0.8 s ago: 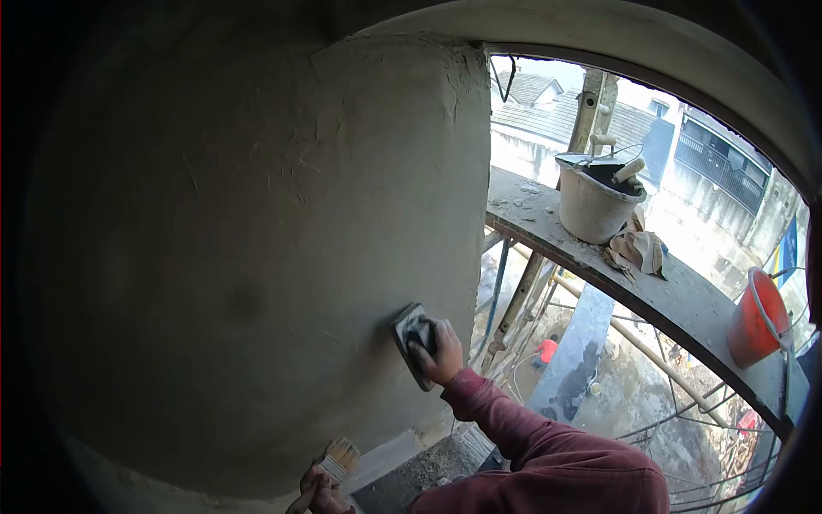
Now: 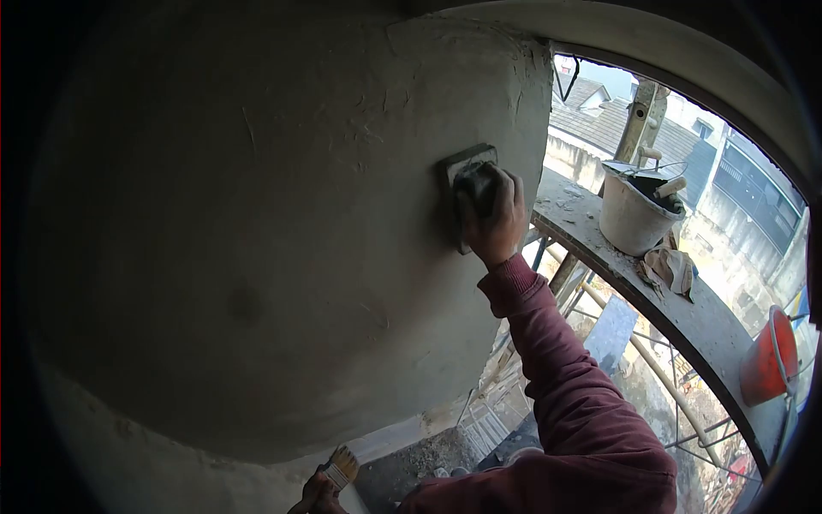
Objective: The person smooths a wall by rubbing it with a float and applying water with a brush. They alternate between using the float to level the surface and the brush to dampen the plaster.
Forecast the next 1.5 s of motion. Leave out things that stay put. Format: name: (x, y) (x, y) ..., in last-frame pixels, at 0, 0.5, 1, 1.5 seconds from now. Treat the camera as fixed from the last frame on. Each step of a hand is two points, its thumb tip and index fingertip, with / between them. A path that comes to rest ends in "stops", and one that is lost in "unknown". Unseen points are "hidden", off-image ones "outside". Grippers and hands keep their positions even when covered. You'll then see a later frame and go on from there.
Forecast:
rectangular plastering float: (471, 193) (439, 171) (431, 142) (453, 162)
right hand: (459, 189)/(487, 164) (437, 193)/(461, 164) (429, 161)/(444, 130) (450, 157)/(471, 124)

